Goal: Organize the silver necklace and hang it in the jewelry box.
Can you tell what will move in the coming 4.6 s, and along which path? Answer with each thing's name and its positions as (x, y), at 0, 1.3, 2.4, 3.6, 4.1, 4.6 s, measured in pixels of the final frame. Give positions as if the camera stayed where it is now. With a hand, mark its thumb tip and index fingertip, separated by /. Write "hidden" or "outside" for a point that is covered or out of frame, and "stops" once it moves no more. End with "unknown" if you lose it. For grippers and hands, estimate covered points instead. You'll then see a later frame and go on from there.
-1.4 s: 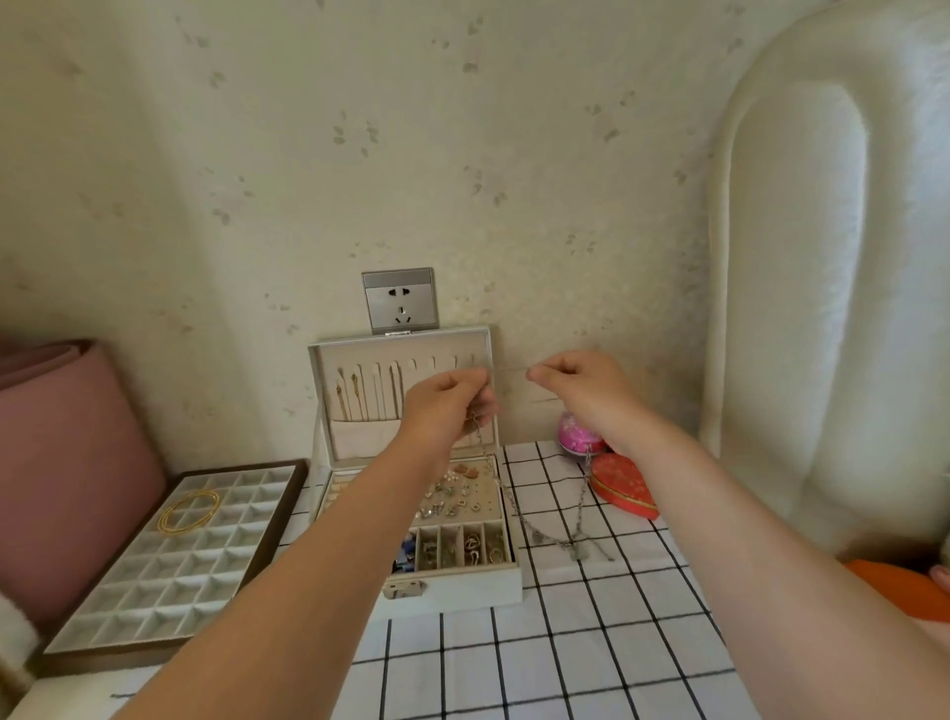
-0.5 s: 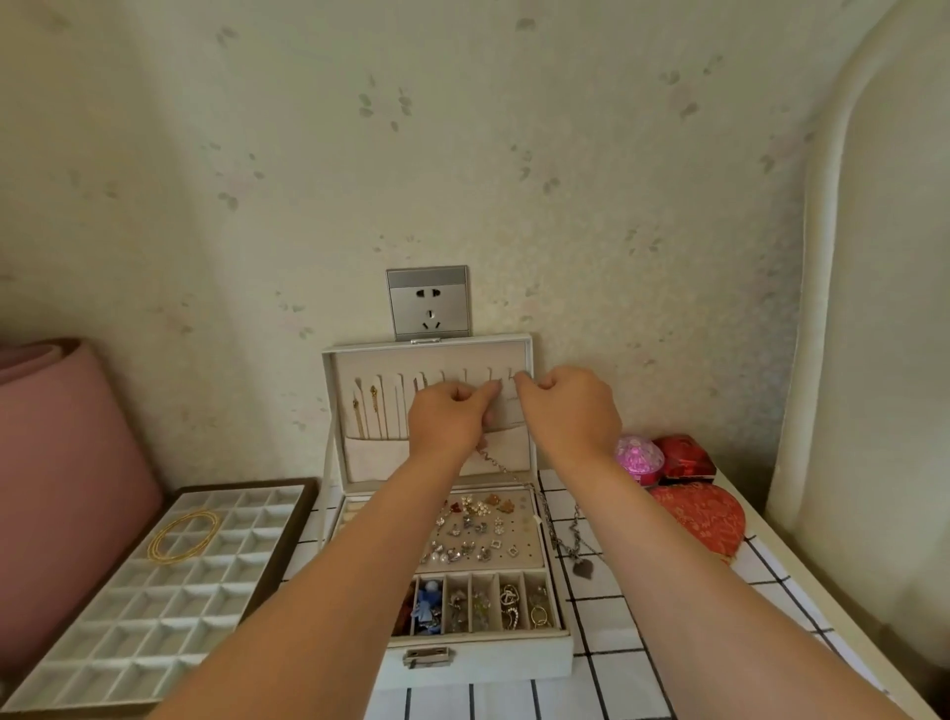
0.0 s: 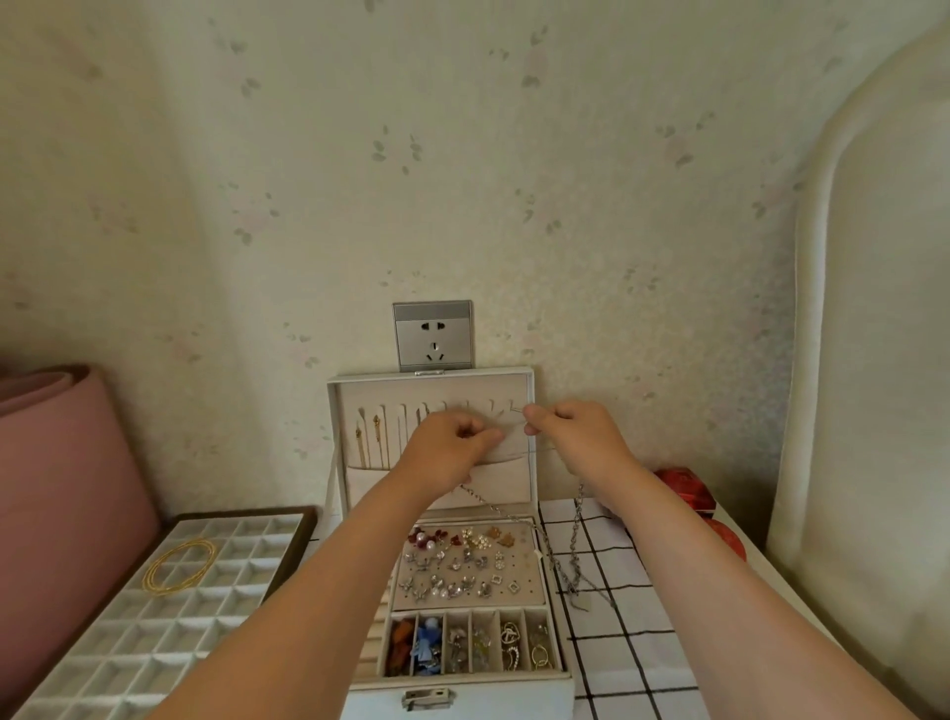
silver chain necklace with heart pendant: (566, 564) (569, 564) (561, 562) (498, 449) stops
left hand: (499, 431)/(493, 449) (510, 445)/(511, 466) (510, 488)/(512, 458) (498, 468)/(494, 481) (489, 445)/(481, 470) (467, 465)/(480, 470)
right hand: (527, 405)/(525, 432) (523, 441)/(531, 468) (561, 608)/(549, 549) (500, 450)/(485, 435) (504, 451)/(504, 441) (499, 440)/(491, 442)

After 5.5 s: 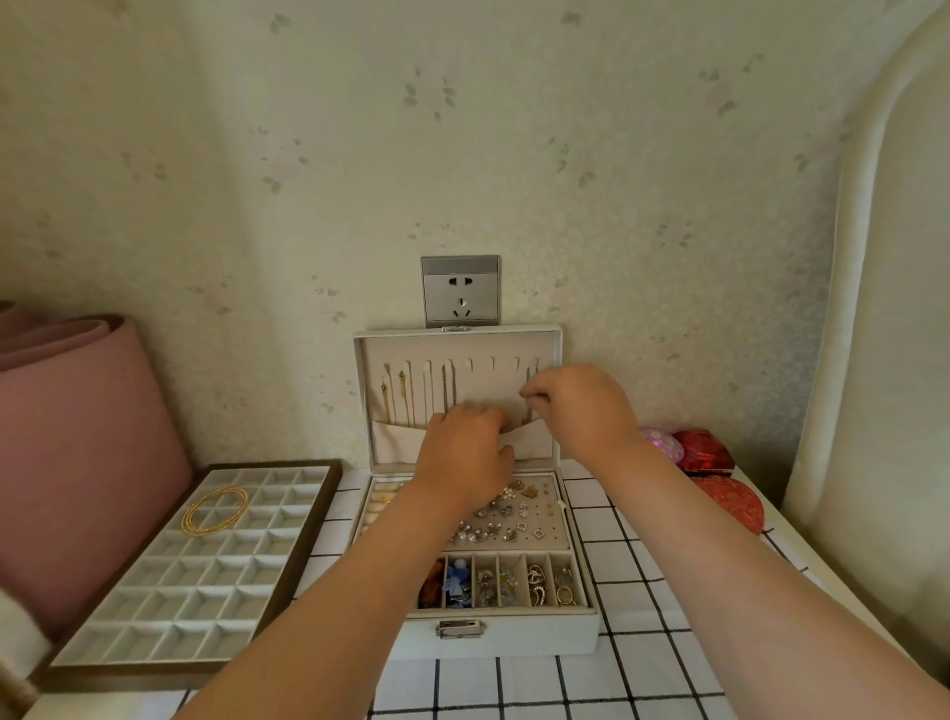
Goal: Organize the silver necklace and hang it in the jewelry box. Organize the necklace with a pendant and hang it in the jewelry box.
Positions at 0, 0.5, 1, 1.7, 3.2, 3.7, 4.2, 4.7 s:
left hand: (509, 438)/(510, 419) (507, 437)/(510, 418) (482, 455)/(482, 413) outside outside (416, 625)/(416, 673) (402, 634)/(403, 658) (393, 662)/(404, 661)
right hand: (533, 397)/(521, 389) (517, 427)/(527, 433) (503, 453)/(493, 441) outside outside (462, 679)/(452, 693) (489, 689)/(485, 694) (519, 717)/outside

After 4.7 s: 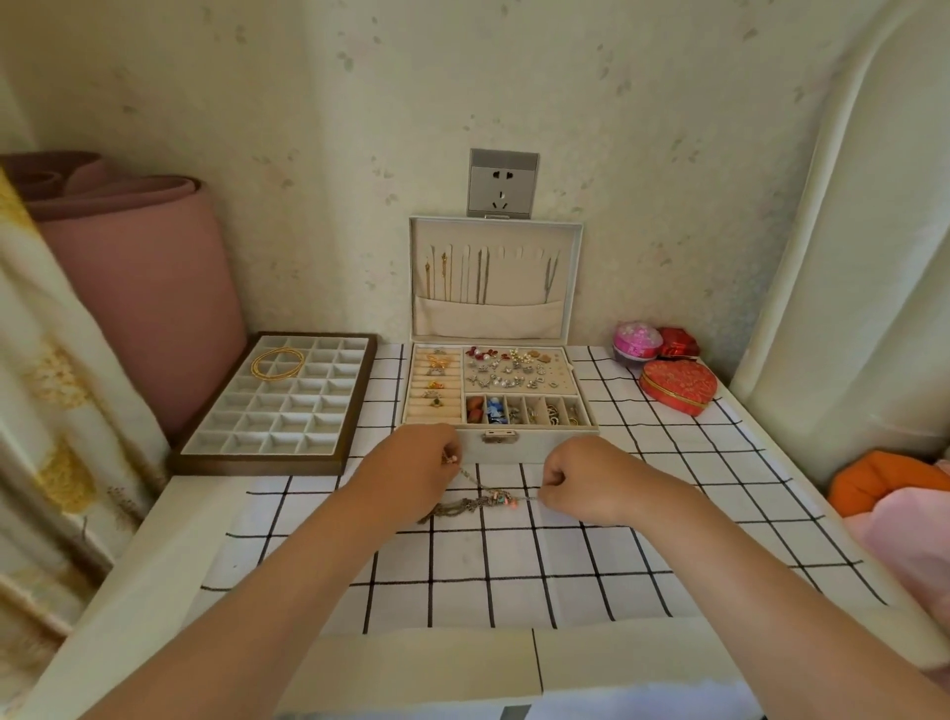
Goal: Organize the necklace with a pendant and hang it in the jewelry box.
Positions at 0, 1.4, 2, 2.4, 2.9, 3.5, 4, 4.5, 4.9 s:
tangled necklace chains with pendants: (475, 502) (507, 485) (502, 489) (508, 477) (498, 461) (492, 482) (492, 490) (488, 501) (476, 489)
left hand: (454, 454)/(460, 455) (495, 452)/(497, 451) (487, 456)/(484, 476) (469, 434)/(485, 451) (476, 434)/(482, 450) (477, 442)/(490, 451) (481, 449)/(490, 463) (478, 455)/(484, 466) (469, 432)/(474, 452)
right hand: (542, 490)/(553, 505) (492, 460)/(489, 505) (514, 437)/(503, 462) (512, 412)/(512, 443) (508, 420)/(502, 426) (492, 474)/(491, 469) (493, 456)/(489, 467) (489, 470)/(489, 485) (498, 462)/(503, 495)

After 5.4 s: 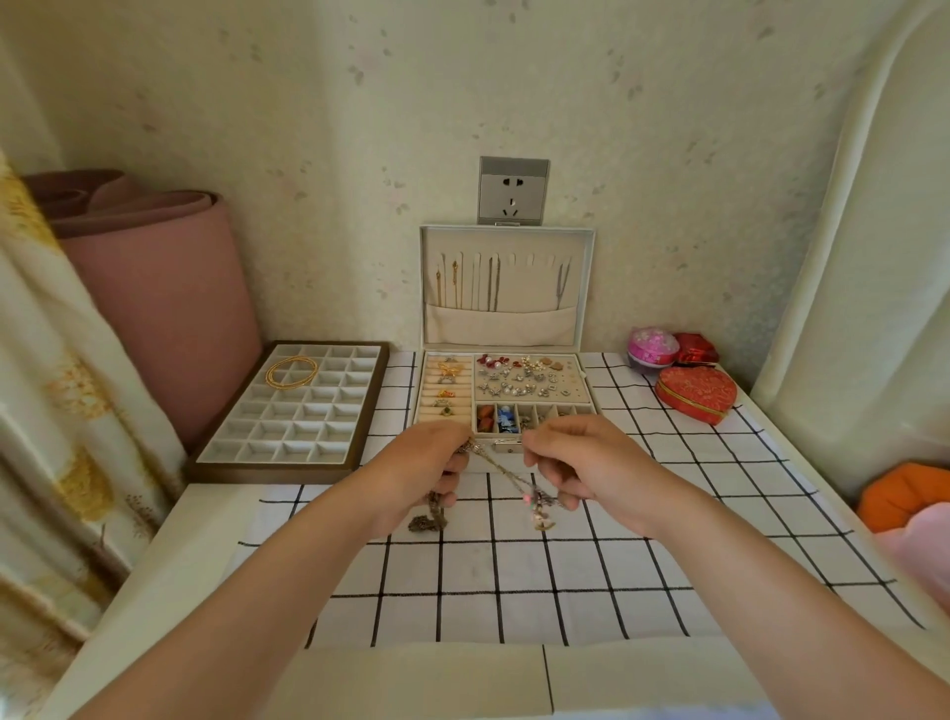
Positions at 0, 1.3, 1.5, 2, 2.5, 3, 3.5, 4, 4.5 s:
tangled necklace chains with pendants: (509, 481) (505, 553) (501, 544) (478, 530) (474, 517) (511, 467) (500, 521) (475, 523) (448, 559)
left hand: (467, 434)/(483, 444) (490, 559)/(487, 563) (477, 545)/(481, 549) (464, 530)/(472, 530) (456, 513)/(460, 517) (489, 469)/(493, 487) (448, 520)/(448, 522) (442, 539)/(454, 529) (400, 573)/(411, 549)
right hand: (521, 437)/(529, 467) (546, 570)/(543, 554) (544, 531)/(537, 524) (506, 536)/(472, 509) (501, 492)/(505, 503) (573, 389)/(546, 415) (553, 496)/(576, 517) (500, 516)/(475, 510) (509, 549)/(491, 547)

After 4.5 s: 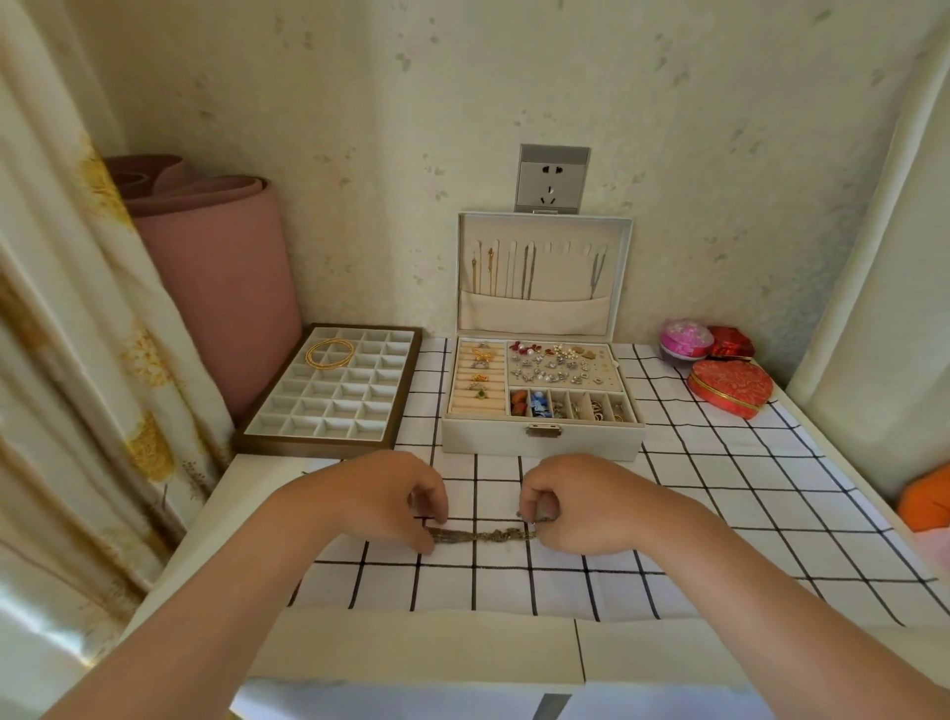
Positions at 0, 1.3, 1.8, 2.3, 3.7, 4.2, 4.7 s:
tangled necklace chains with pendants: (482, 534) (465, 489) (471, 503) (501, 487) (488, 486) (490, 486) (498, 476)
left hand: (437, 545)/(447, 523) (424, 468)/(444, 476) (482, 477)/(480, 479) (484, 459)/(470, 492) (454, 476)/(474, 483) (501, 468)/(501, 464) (457, 432)/(464, 449)
right hand: (542, 528)/(525, 525) (497, 481)/(497, 500) (489, 461)/(495, 490) (506, 440)/(509, 457) (499, 460)/(494, 473) (496, 444)/(505, 455) (511, 442)/(516, 474)

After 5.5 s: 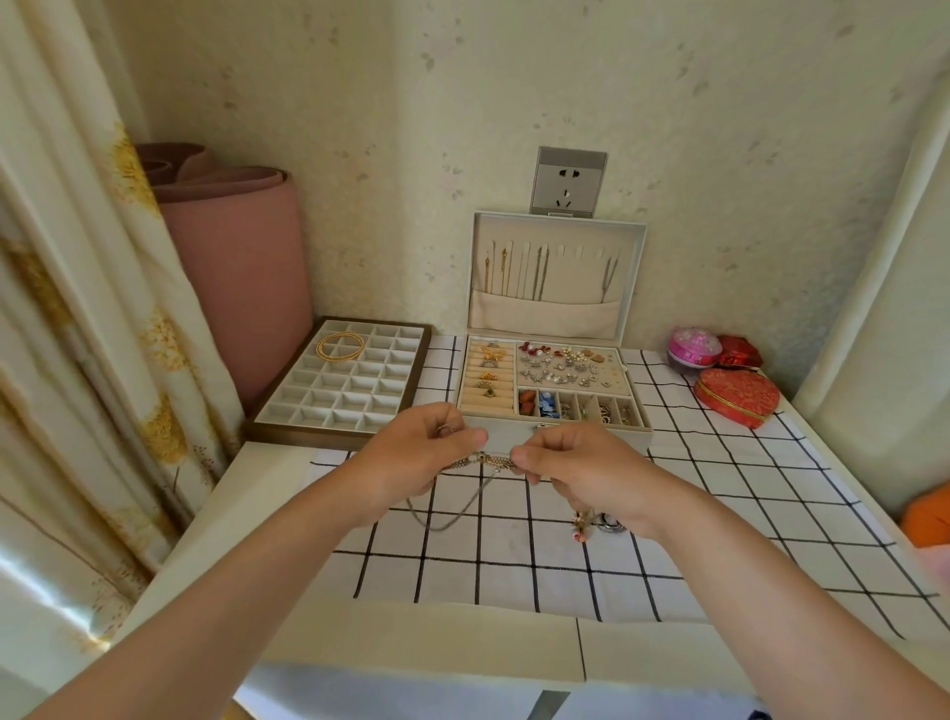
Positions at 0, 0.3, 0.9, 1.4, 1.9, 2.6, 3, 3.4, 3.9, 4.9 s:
tangled necklace chains with pendants: (493, 466) (495, 467) (493, 464) (497, 463) (518, 501) (512, 498) (510, 499) (525, 480) (510, 457) (482, 468)
left hand: (483, 433)/(449, 446) (478, 434)/(452, 449) (483, 432)/(462, 446) (491, 454)/(498, 454) (498, 476)/(502, 483) (499, 465)/(503, 453) (492, 453)/(491, 464) (445, 408)/(427, 433) (459, 401)/(454, 427) (456, 444)/(433, 464)
right hand: (511, 451)/(519, 476) (515, 439)/(508, 454) (500, 450)/(498, 462) (506, 441)/(499, 448) (515, 457)/(505, 469) (501, 436)/(492, 453) (497, 446)/(493, 461) (513, 443)/(501, 461) (529, 420)/(523, 430) (509, 488)/(498, 453)

